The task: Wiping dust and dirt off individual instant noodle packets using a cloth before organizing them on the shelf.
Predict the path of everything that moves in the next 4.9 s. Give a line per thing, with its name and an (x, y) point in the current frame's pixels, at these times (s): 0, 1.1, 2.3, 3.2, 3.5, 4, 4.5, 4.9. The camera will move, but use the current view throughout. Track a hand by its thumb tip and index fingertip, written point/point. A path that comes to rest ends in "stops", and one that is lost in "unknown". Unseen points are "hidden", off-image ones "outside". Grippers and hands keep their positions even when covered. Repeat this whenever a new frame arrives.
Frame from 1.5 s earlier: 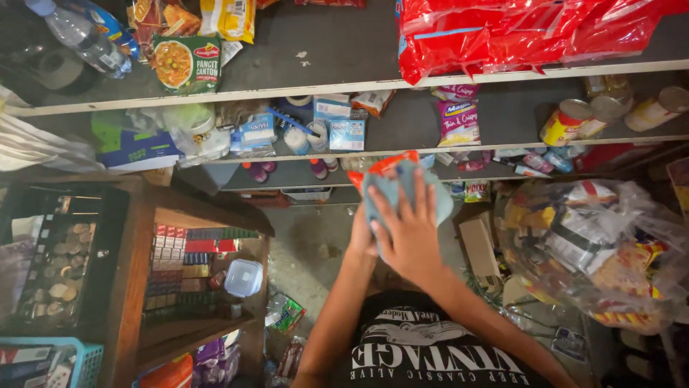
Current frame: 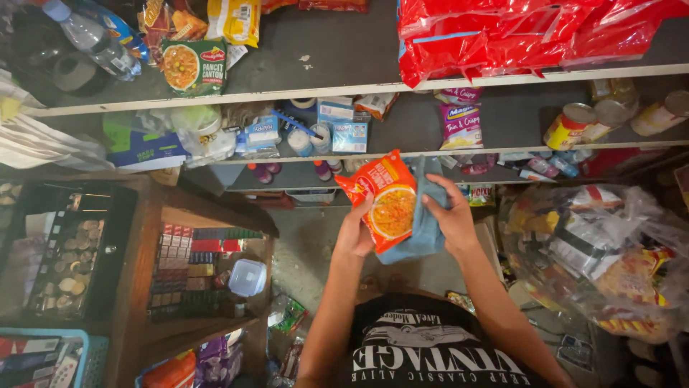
orange noodle packet: (385, 200) (384, 202) (422, 77) outside outside outside outside outside
blue cloth: (424, 221) (426, 213) (450, 210) (501, 135) (542, 72) outside outside outside
left hand: (369, 196)/(382, 184) (354, 187)/(380, 180) (359, 91)/(313, 33) (417, 1)/outside outside outside outside outside
right hand: (422, 199)/(426, 177) (433, 174)/(427, 160) (465, 105)/(450, 87) (540, 3)/(525, 10) outside outside outside outside

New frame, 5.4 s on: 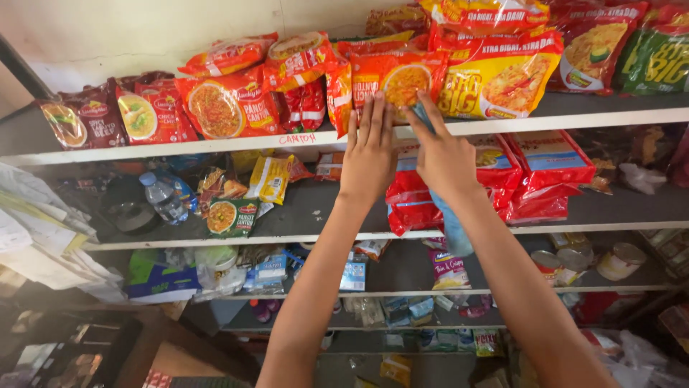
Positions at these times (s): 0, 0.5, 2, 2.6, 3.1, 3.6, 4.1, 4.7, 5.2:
orange noodle packet: (396, 83) (393, 108) stops
blue cloth: (452, 221) (448, 237) (249, 283) (263, 269) (249, 265) (297, 271) (371, 289) (398, 299) (384, 344)
green noodle packet: (231, 217) (231, 217) (231, 217) (249, 221) (253, 221) (300, 226) (356, 247) (365, 270) (355, 281)
yellow noodle packet: (269, 179) (269, 179) (269, 179) (269, 179) (260, 185) (298, 198) (345, 214) (352, 229) (352, 229)
left hand: (397, 151)/(387, 105) (403, 228)/(397, 186) (214, 237)/(194, 216) (230, 215)/(213, 201) (242, 213)/(230, 200) (284, 217)/(281, 214) (344, 236)/(333, 231) (354, 253)/(340, 235) (333, 291)/(354, 271)
right hand: (427, 150)/(406, 109) (436, 195)/(442, 163) (238, 235)/(231, 220) (252, 213)/(275, 205) (250, 214)/(252, 210) (303, 222)/(307, 212) (368, 244)/(380, 226) (381, 261)/(397, 239) (389, 290)/(403, 276)

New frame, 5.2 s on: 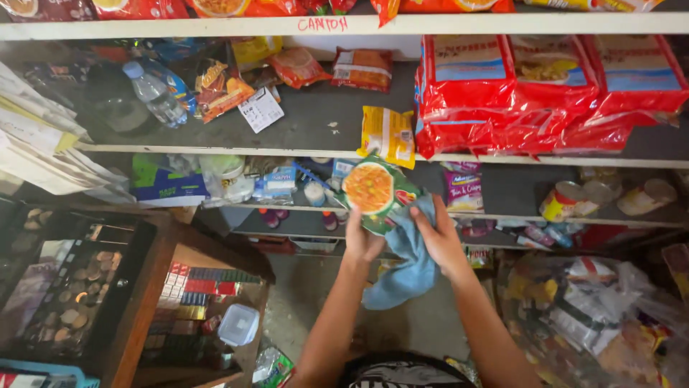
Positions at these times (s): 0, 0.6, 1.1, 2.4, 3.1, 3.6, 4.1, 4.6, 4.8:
blue cloth: (405, 259) (399, 234) (376, 248) (413, 255) (406, 258) (378, 271) (409, 265) (393, 269) (394, 268)
green noodle packet: (377, 194) (369, 238) (365, 234) (406, 229) (382, 247) (381, 236) (366, 231) (367, 237) (368, 238)
left hand: (357, 205)/(378, 184) (338, 221)/(374, 212) (354, 216)/(383, 206) (348, 255)/(351, 230) (354, 219)/(386, 214) (352, 218)/(376, 211) (343, 217)/(374, 207) (350, 225)/(370, 217) (353, 225)/(371, 217)
right hand: (418, 209)/(432, 193) (405, 205)/(420, 177) (375, 241)/(370, 210) (351, 271)/(344, 241) (398, 276)/(381, 255) (382, 284)/(365, 264) (400, 276)/(391, 260) (382, 281)/(382, 273) (377, 281)/(382, 271)

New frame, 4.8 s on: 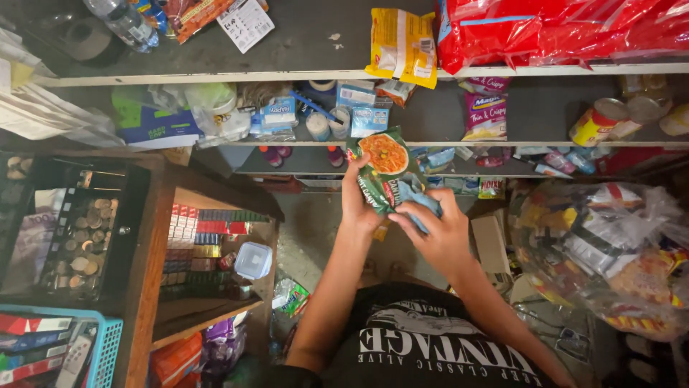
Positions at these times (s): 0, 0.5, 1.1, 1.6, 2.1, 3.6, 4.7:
blue cloth: (416, 202) (415, 200) (409, 213) (427, 209) (408, 252) (472, 203) (468, 222)
green noodle packet: (383, 169) (387, 171) (393, 175) (397, 177) (382, 167) (393, 170) (383, 168)
left hand: (365, 155)/(386, 144) (368, 152)/(391, 146) (372, 153)/(392, 145) (376, 157)/(396, 142) (346, 142)/(387, 127) (359, 154)/(389, 135) (344, 150)/(384, 123)
right hand: (396, 216)/(401, 206) (398, 221)/(399, 211) (389, 229)/(387, 223) (424, 198)/(432, 179) (406, 239)/(396, 224) (461, 207)/(458, 194) (478, 191)/(471, 174)

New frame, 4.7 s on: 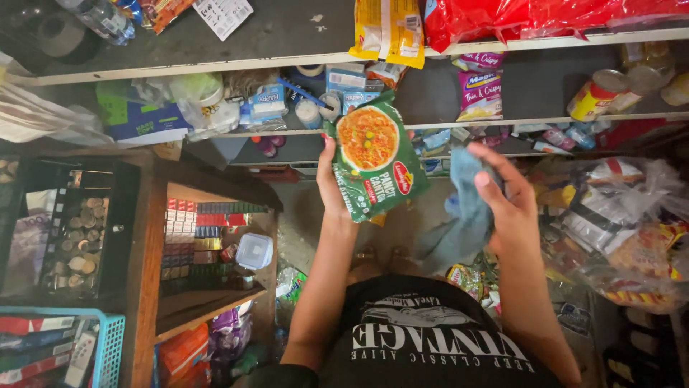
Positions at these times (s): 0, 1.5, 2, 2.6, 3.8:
blue cloth: (463, 210) (454, 225) (458, 233) (463, 235) (462, 241)
green noodle packet: (374, 157) (418, 161) (434, 173) (431, 176) (434, 182)
left hand: (332, 141)/(374, 110) (401, 157)/(410, 140) (412, 149)/(402, 126) (390, 135)/(391, 135) (397, 132)/(399, 121)
right hand: (472, 178)/(466, 161) (458, 167)/(450, 159) (449, 189)/(443, 181) (449, 193)/(444, 181) (455, 196)/(447, 187)

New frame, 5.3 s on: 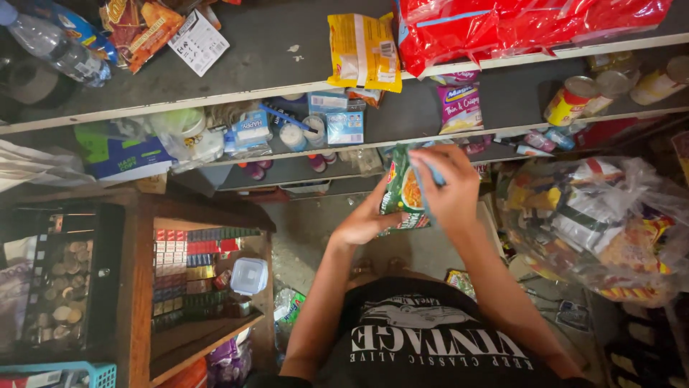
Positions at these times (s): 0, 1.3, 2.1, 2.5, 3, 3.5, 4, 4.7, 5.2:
blue cloth: (428, 175) (416, 215) (398, 209) (408, 187) (372, 200) (409, 225) (426, 181) (381, 176) (402, 188)
green noodle packet: (407, 190) (386, 161) (395, 158) (391, 169) (384, 156) (387, 168) (393, 177) (395, 170) (385, 182)
left hand: (404, 221)/(398, 168) (373, 177)/(381, 158) (375, 167)/(394, 163) (381, 178)/(392, 163) (356, 157)/(385, 150) (359, 163)/(388, 149) (367, 165)/(397, 157) (364, 177)/(381, 157) (371, 168)/(401, 158)
right hand: (413, 165)/(411, 154) (416, 180)/(417, 158) (390, 200)/(385, 186) (401, 171)/(394, 157) (382, 189)/(372, 172) (408, 172)/(415, 145) (419, 164)/(427, 156) (364, 208)/(366, 173) (399, 183)/(411, 150)

